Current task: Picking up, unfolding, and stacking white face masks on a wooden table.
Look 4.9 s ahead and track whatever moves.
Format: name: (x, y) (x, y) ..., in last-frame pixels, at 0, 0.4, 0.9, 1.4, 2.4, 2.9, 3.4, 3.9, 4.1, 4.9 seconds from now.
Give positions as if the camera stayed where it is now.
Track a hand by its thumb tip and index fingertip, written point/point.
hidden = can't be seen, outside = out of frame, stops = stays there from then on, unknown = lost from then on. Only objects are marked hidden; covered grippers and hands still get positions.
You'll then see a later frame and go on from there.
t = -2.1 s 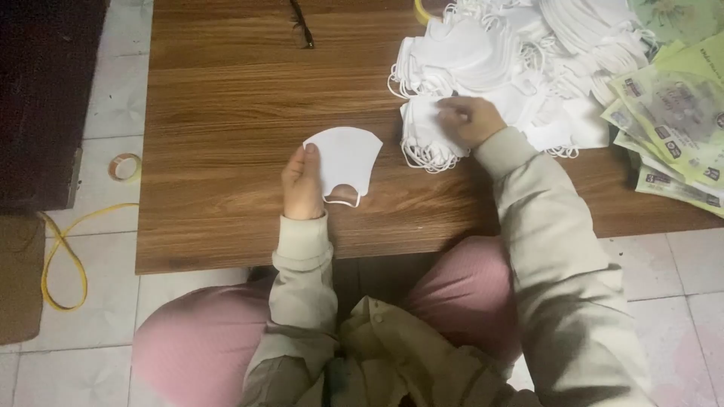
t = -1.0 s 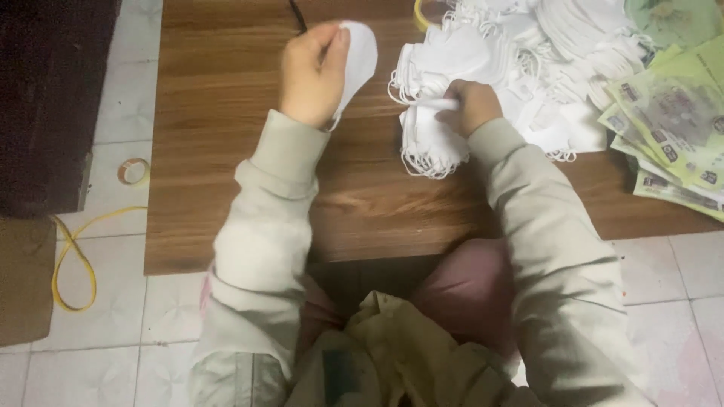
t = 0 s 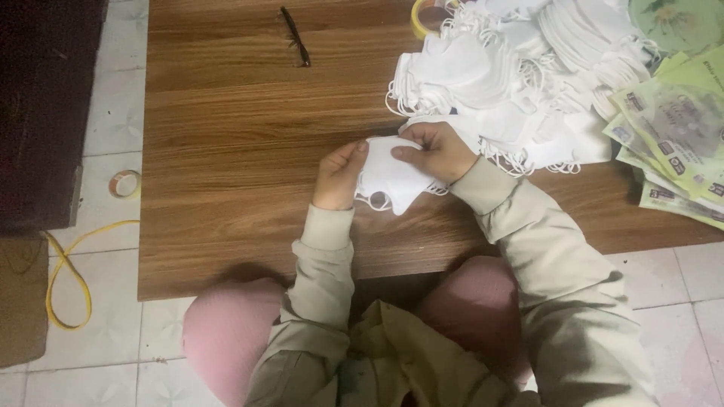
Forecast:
stack of white face masks: (368, 170) (382, 171) (352, 151) (358, 156) (362, 167) (377, 174) (378, 172) (359, 153) (361, 154) (356, 157)
white face mask: hidden hidden (422, 141) (422, 141) (386, 173) (383, 175) (380, 172) hidden hidden hidden
left hand: (363, 144)/(373, 143) (372, 147)/(374, 144) (327, 137)/(328, 131) (335, 138)/(337, 133) (351, 145)/(357, 139) (366, 150)/(369, 143) (365, 152)/(366, 141) (333, 142)/(332, 132) (333, 141)/(333, 131) (334, 142)/(339, 133)
right hand: (392, 155)/(395, 152) (392, 155)/(394, 154) (425, 148)/(434, 123) (424, 151)/(431, 117) (388, 150)/(389, 143) (384, 153)/(386, 147) (383, 161)/(385, 140) (420, 153)/(431, 122) (425, 153)/(432, 118) (415, 134)/(417, 128)

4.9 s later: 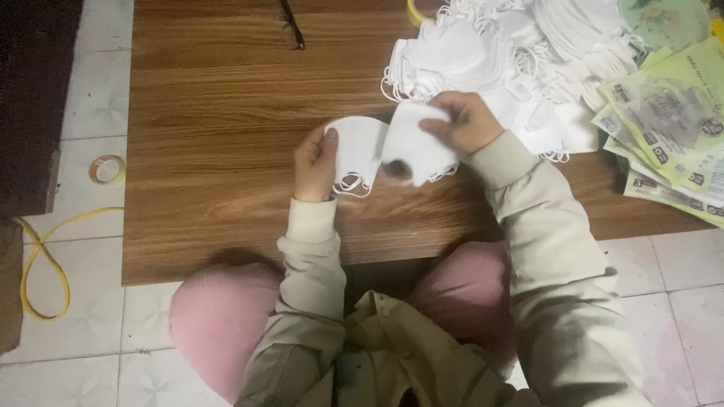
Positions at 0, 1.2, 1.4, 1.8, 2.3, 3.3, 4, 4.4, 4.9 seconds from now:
stack of white face masks: (355, 148) (363, 152) (351, 143) (355, 146) (349, 144) (371, 171) (379, 167) (366, 153) (367, 157)
white face mask: hidden hidden (419, 133) (419, 133) (422, 134) (384, 171) (380, 167) hidden hidden
left hand: (333, 132)/(338, 123) (340, 136)/(344, 127) (322, 130)/(327, 119) (329, 130)/(333, 120) (328, 132)/(331, 121) (362, 146)/(366, 136) (367, 164)/(378, 151) (348, 152)/(351, 135) (353, 151)/(355, 139)
right hand: (416, 126)/(418, 120) (411, 125)/(409, 119) (429, 139)/(431, 115) (428, 144)/(433, 112) (432, 120)/(433, 110) (383, 150)/(385, 144) (386, 159)/(388, 144) (422, 146)/(432, 109) (420, 148)/(437, 108)

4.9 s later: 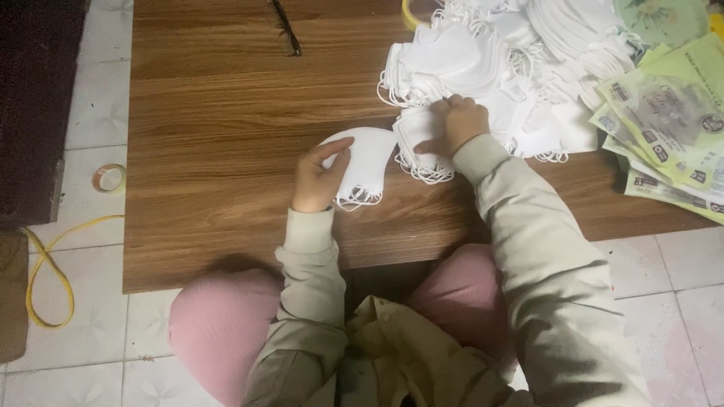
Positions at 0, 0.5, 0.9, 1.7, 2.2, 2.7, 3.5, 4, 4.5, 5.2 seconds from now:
stack of white face masks: (364, 159) (364, 156) (364, 158) (362, 158) (359, 165) (370, 183) (367, 169) (365, 171) (359, 164) (357, 173)
white face mask: (416, 136) (416, 136) (416, 136) (419, 132) (408, 165) (394, 181) hidden hidden hidden hidden
white face mask: hidden hidden hidden hidden hidden hidden (421, 135) (421, 135) (426, 141) (391, 172)
left hand: (350, 153)/(352, 141) (349, 150)/(352, 138) (350, 151)/(353, 139) (349, 151)/(352, 140) (362, 154)/(362, 148) (382, 165)/(376, 159) (344, 150)/(347, 151) (343, 151)/(347, 153) (342, 145)/(344, 143) (365, 148)/(374, 146)
right hand: (418, 150)/(434, 109) (421, 150)/(434, 113) (421, 149)/(436, 111) (426, 145)/(435, 123) (394, 173)/(399, 152) (379, 183)/(385, 168) (427, 143)/(432, 109) (428, 145)/(439, 115) (430, 133)/(432, 122) (386, 156)/(389, 148)

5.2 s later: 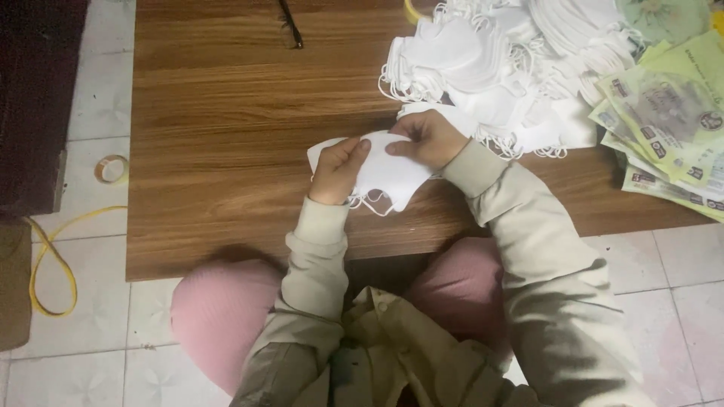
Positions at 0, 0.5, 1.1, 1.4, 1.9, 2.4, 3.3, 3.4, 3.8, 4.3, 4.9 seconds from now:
stack of white face masks: (358, 170) (368, 156) (366, 155) (364, 157) (358, 158) (354, 171) (362, 160) stops
white face mask: hidden (421, 130) (421, 130) (421, 130) (434, 148) (389, 170) hidden hidden hidden hidden hidden
left hand: (365, 144)/(374, 143) (337, 136)/(347, 132) (331, 135)/(341, 133) (331, 135)/(340, 134) (330, 137)/(339, 136) (355, 144)/(366, 144) (334, 140)/(342, 135) (329, 138)/(337, 135) (338, 140)/(345, 136) stops
right hand: (386, 152)/(389, 144) (425, 140)/(435, 115) (425, 144)/(435, 114) (427, 145)/(439, 122) (427, 136)/(429, 127) (383, 150)/(387, 146) (415, 125)/(416, 118) (421, 135)/(423, 112) (426, 137)/(428, 114) (428, 139)/(431, 126) (436, 126)/(434, 121)

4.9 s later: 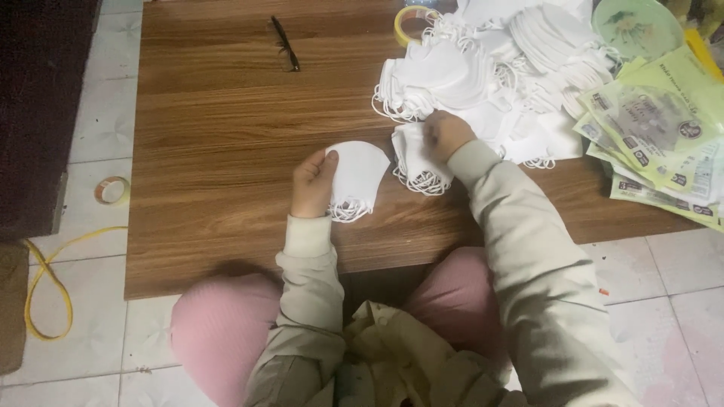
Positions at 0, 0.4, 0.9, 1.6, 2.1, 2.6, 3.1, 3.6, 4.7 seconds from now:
white face mask: (416, 149) (410, 154) (382, 175) (370, 176) hidden hidden hidden hidden hidden
white face mask: hidden hidden hidden hidden (412, 146) (412, 146) (412, 146) (412, 146) (379, 181)
left hand: (331, 155)/(337, 150) (332, 153)/(337, 148) (341, 154)/(349, 150) (345, 155)/(350, 142) (349, 170)/(354, 150) (352, 166)/(355, 149) (349, 163)/(353, 150) (350, 164)/(354, 151) (352, 158)/(358, 157)
right hand: (428, 138)/(426, 134) (415, 137)/(417, 133) (385, 158)/(382, 143) (377, 174)/(376, 155) (413, 148)/(413, 125) (415, 154)/(425, 124) (415, 156)/(424, 121) (417, 155)/(426, 132) (375, 163)/(374, 145)

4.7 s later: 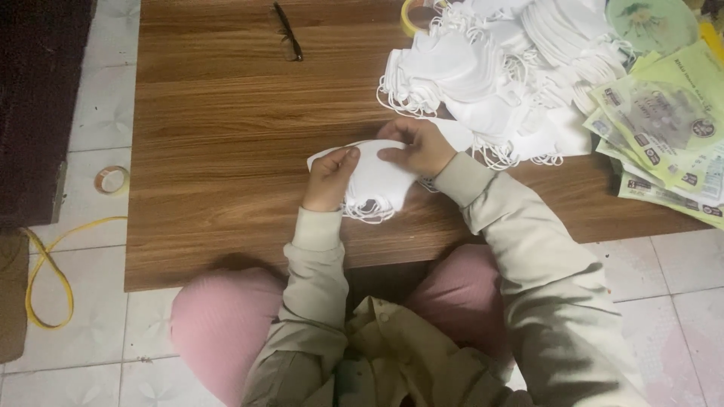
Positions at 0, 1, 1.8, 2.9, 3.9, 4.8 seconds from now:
white face mask: (381, 175) (378, 160) (375, 181) hidden hidden hidden
white face mask: hidden hidden hidden (424, 142) (389, 178) hidden
left hand: (355, 152)/(361, 151) (342, 143)/(354, 157) (353, 153)/(358, 159) (337, 143)/(343, 142) (359, 152)/(368, 155) (343, 149)/(347, 146)
right hand: (379, 158)/(378, 139) (390, 125)/(385, 123) (395, 132)/(392, 130) (434, 123)/(432, 114) (385, 157)/(384, 153) (415, 152)/(427, 122)

